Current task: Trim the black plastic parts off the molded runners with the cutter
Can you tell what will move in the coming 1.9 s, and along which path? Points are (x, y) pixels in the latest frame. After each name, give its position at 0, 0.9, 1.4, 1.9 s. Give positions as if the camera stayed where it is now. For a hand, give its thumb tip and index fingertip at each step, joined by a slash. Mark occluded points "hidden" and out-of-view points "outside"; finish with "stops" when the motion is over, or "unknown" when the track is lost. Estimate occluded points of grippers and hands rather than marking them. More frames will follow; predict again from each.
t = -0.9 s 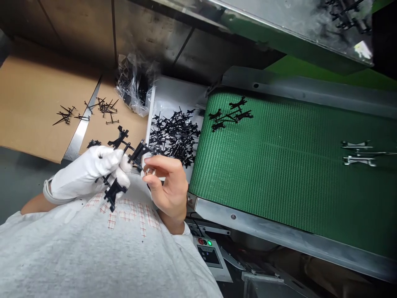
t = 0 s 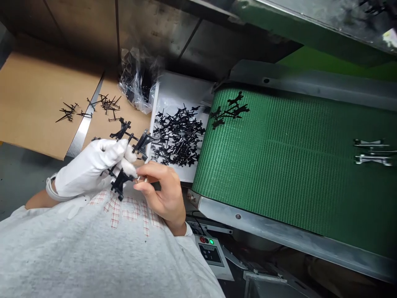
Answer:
slim metal cutter: (141, 179) (143, 177) (145, 179) (134, 185)
left hand: (135, 142)/(127, 161) (134, 136)/(124, 164) (138, 132)/(127, 156) (132, 127)/(122, 140)
right hand: (134, 186)/(132, 174) (134, 183)/(132, 175) (136, 186)/(133, 178) (124, 194)/(125, 185)

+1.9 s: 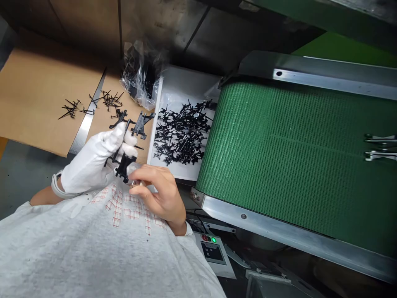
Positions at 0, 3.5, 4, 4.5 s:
slim metal cutter: (136, 183) (132, 146) (111, 116) (134, 146)
black molded runner: (122, 141) (123, 137) (115, 116) (114, 115)
left hand: (135, 123)/(124, 137) (124, 130)/(126, 130) (103, 131)/(106, 131) (95, 118)/(100, 132)
right hand: (127, 193)/(127, 183) (125, 139)/(125, 146) (103, 113)/(107, 109) (122, 143)/(126, 139)

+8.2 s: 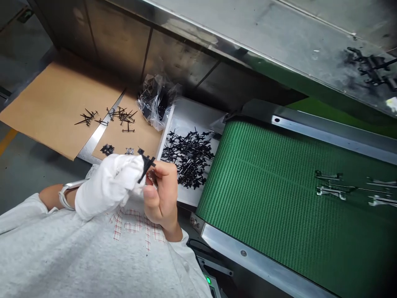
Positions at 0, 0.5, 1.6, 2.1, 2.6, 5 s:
slim metal cutter: (153, 178) (155, 175) hidden hidden (165, 173) (174, 178)
black plastic part: (146, 165) (148, 171) (150, 170) (149, 167) (147, 163) (148, 173)
left hand: (143, 162)/(129, 188) (143, 167)/(123, 195) (149, 165)/(125, 193) (146, 169)/(129, 187) (142, 159)/(129, 185) (149, 167)/(128, 196)
right hand: (144, 186)/(141, 172) (134, 200)/(143, 178) (138, 195)/(140, 168) (126, 182)/(136, 165) (160, 178)/(147, 169) (157, 188)/(146, 160)

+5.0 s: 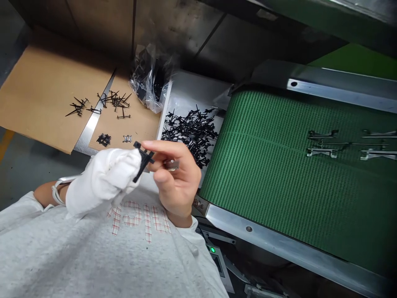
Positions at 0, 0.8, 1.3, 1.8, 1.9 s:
slim metal cutter: (169, 164) (135, 166) (135, 165) (148, 153) (148, 153)
black plastic part: (143, 161) (105, 137) hidden hidden hidden
black plastic part: hidden hidden (105, 139) (134, 148) (134, 148)
left hand: (143, 154)/(123, 187) (115, 145)/(112, 141) (112, 135)/(110, 140) unknown
right hand: (149, 177)/(136, 146) (132, 154)/(126, 150) (140, 148)/(122, 153) (127, 154)/(130, 137) (128, 155)/(130, 138)

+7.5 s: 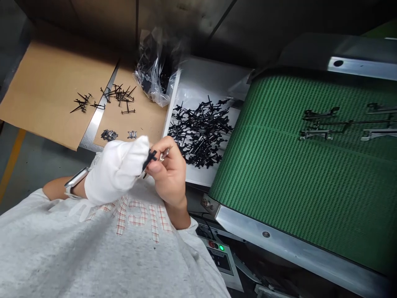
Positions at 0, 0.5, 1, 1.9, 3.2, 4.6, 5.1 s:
slim metal cutter: (163, 156) (155, 161) (152, 169) (152, 170) (174, 159) (159, 177) (158, 180)
black plastic part: (150, 159) (133, 134) (112, 135) hidden hidden hidden hidden
black plastic part: (134, 134) (134, 134) (134, 134) (135, 133) (153, 155) (150, 174) (150, 173)
left hand: (145, 134)/(131, 173) (127, 124)/(125, 141) (112, 131)/(109, 134) (138, 135)/(136, 129) (154, 141)/(131, 167) (158, 163)/(131, 178) (163, 159)/(134, 178)
right hand: (149, 161)/(151, 163) (152, 150)/(155, 155) (152, 150)/(157, 156) (155, 157)/(151, 155) (173, 161)/(153, 137) (151, 187)/(143, 157) (150, 188)/(144, 155)

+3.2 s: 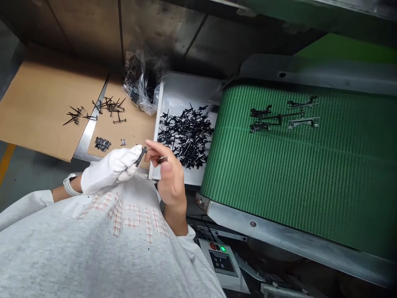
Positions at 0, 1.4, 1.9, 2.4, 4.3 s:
slim metal cutter: (161, 160) (148, 176) (148, 178) (161, 170) (146, 164)
black plastic part: (141, 156) (141, 174) (141, 173) (142, 171) (95, 142)
left hand: (144, 146)/(125, 171) (148, 164)/(125, 181) (151, 161)/(127, 180) (148, 159)/(126, 180) (105, 145)/(102, 141)
right hand: (160, 162)/(142, 142) (142, 185)/(133, 159) (141, 186)/(134, 157) (149, 184)/(137, 158) (140, 152)/(138, 156)

